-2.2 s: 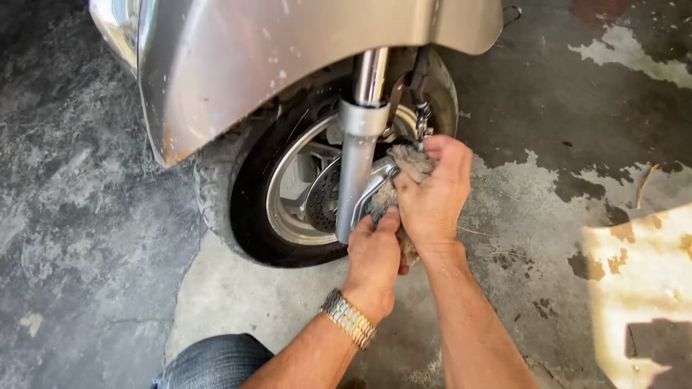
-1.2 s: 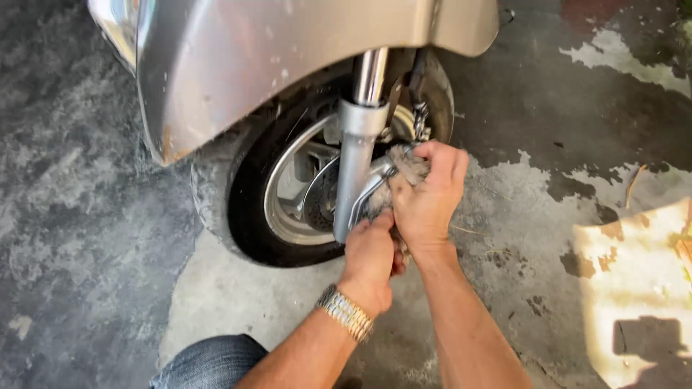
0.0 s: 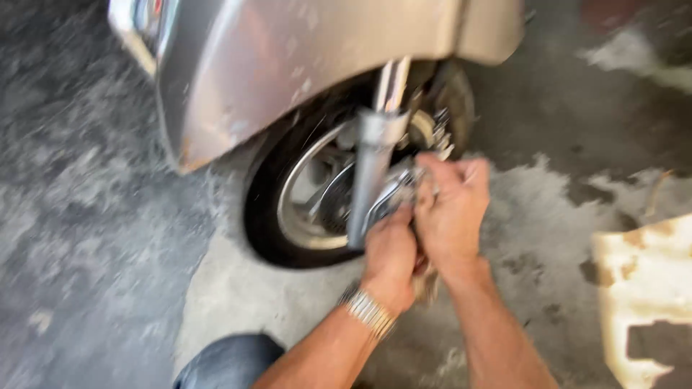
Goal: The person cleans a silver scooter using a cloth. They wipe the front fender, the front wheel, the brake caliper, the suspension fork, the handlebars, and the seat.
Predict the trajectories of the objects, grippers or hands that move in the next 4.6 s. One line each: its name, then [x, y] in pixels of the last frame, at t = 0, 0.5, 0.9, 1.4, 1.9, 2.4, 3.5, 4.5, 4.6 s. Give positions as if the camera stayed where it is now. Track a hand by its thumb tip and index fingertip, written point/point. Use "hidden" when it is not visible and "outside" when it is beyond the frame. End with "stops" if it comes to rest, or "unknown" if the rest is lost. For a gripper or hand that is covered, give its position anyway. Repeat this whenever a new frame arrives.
dirty grey-beige cloth: [419, 200] [414, 204] [419, 213] [457, 186] [429, 182] [447, 178] [458, 137] [435, 139] [443, 142]
left hand: [414, 200]/[430, 218] [406, 211]/[417, 216] [418, 249]/[426, 261] [438, 231]/[428, 246] [439, 213]/[410, 224] [438, 208]/[426, 211] [430, 162]/[437, 138] [440, 160]/[449, 145] [431, 156]/[440, 143]
right hand: [428, 178]/[422, 161] [430, 174]/[425, 153] [437, 215]/[437, 197] [463, 183]/[480, 173] [448, 166]/[449, 163] [460, 161]/[459, 136] [444, 133]/[451, 112] [475, 118]/[479, 94] [449, 150]/[462, 107]

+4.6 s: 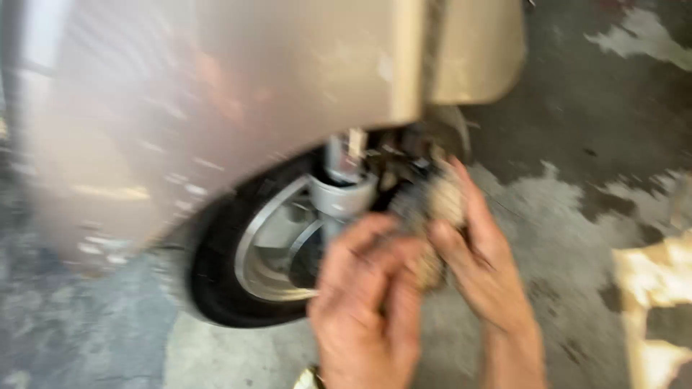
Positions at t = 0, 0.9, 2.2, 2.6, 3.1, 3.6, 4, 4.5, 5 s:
dirty grey-beige cloth: [430, 211] [429, 197] [433, 184] [440, 186] [428, 187] [538, 243] [394, 243] [399, 264] [397, 250]
left hand: [404, 261]/[417, 242] [442, 304]/[479, 287] [420, 298]/[454, 294] [432, 295]/[464, 289] [419, 293]/[447, 289] outside [397, 354]/[421, 360] [393, 353]/[419, 354] [372, 346]/[385, 350]
right hand: [437, 225]/[452, 163] [418, 198]/[424, 176] [427, 192]/[456, 169] [418, 195]/[445, 171] [409, 187]/[444, 158] [510, 256]/[548, 237] [369, 272]/[391, 236] [394, 286]/[422, 243] [368, 274]/[396, 233]

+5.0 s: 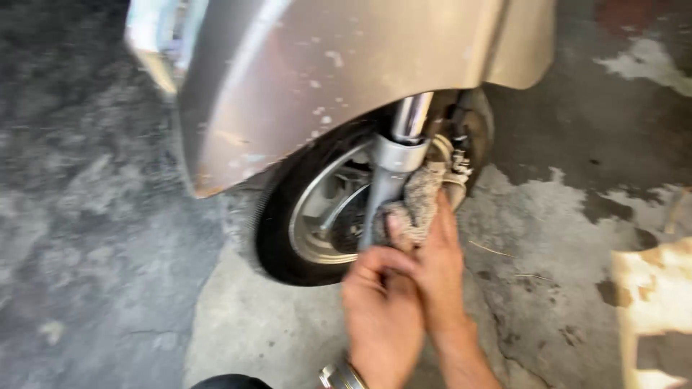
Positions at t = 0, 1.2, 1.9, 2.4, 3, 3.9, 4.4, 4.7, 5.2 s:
dirty grey-beige cloth: [416, 203] [426, 254] [440, 254] [475, 187] [484, 189] [449, 179] [437, 168] [431, 183] [433, 156]
left hand: [395, 279]/[409, 276] [406, 297]/[418, 275] [390, 210]/[364, 184] [392, 206]/[367, 188] [385, 210]/[361, 199] [393, 211]/[366, 198] [400, 204]/[369, 176] [401, 202]/[371, 176] [381, 202]/[372, 195]
right hand: [393, 221]/[415, 192] [440, 263]/[426, 260] [469, 223]/[455, 222] [460, 195]/[455, 182] [470, 195]/[452, 173] [441, 186]/[445, 175] [437, 176]/[444, 160] [432, 177]/[438, 158] [464, 166]/[488, 134]

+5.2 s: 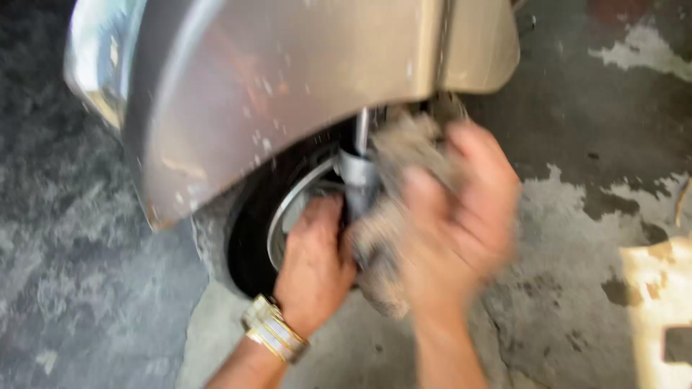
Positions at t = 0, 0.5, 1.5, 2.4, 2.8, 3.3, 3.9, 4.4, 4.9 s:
dirty grey-beige cloth: [398, 184] [392, 151] [385, 212] [373, 219] [393, 199] [486, 189] [488, 207] [516, 221] [651, 335]
left hand: [355, 229]/[346, 222] [335, 235]/[343, 203] [335, 110]/[341, 91] [319, 90]/[329, 86] [336, 114]/[348, 119] [326, 136]/[333, 160] [349, 118]/[341, 121] [316, 139]/[318, 131] [332, 144]/[337, 151]
right hand: [430, 194]/[456, 158] [385, 163]/[421, 125] [369, 154]/[387, 86] [373, 165]/[417, 93] [348, 266]/[430, 220] [544, 220]/[545, 205] [521, 273]/[525, 229] [573, 285]/[590, 254] outside/[537, 195]

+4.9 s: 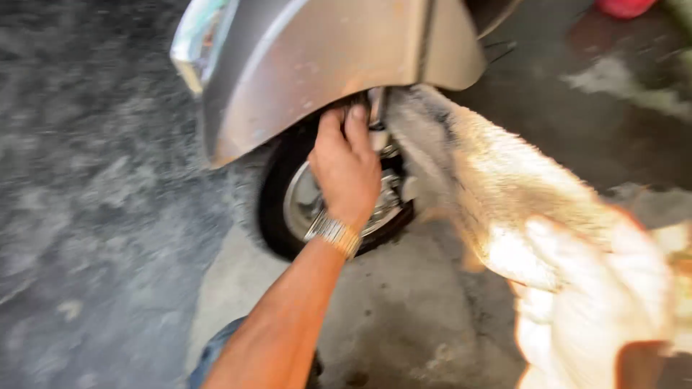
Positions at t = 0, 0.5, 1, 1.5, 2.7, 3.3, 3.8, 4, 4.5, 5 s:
dirty grey-beige cloth: [497, 184] [535, 185] [353, 141] [351, 210] [339, 253] [384, 232] [370, 277] [389, 235] [439, 119] [460, 130]
left hand: [340, 118]/[342, 126] [343, 133]/[345, 122] [312, 160]/[325, 166] [290, 188]/[314, 193] [310, 201]/[321, 202] [358, 208]/[327, 178] [375, 199]/[335, 167] [373, 202]/[329, 170] [369, 210]/[325, 173] [364, 210]/[314, 182]
right hand: [496, 200]/[457, 130] [536, 200]/[536, 187] [348, 162]/[382, 145] [329, 227]/[334, 223] [346, 270]/[347, 251] [394, 226]/[406, 224] [400, 248]/[399, 242] [386, 251]/[384, 244] [434, 124]/[437, 97] [455, 135]/[454, 126]

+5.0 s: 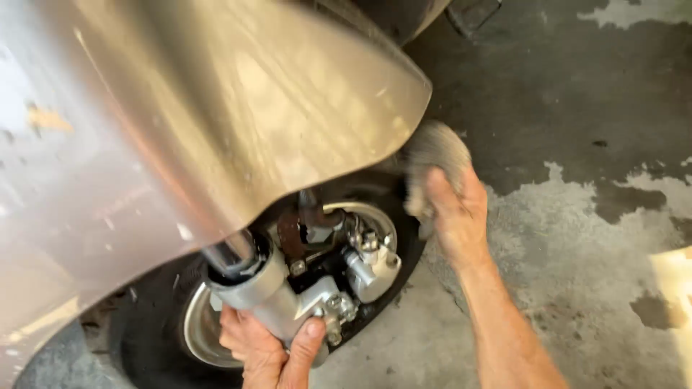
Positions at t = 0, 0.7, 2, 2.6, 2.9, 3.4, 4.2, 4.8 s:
dirty grey-beige cloth: [435, 164] [385, 194] [435, 226] outside [142, 340] outside [266, 384] [279, 383]
left hand: [318, 311]/[243, 283] [313, 330]/[249, 291] [322, 341]/[259, 285] outside outside outside outside outside/[187, 377]
right hand: [426, 177]/[426, 157] [373, 220]/[373, 171] [397, 260]/[418, 235] outside/[176, 352] [89, 384]/[151, 317] outside outside outside/[309, 373]

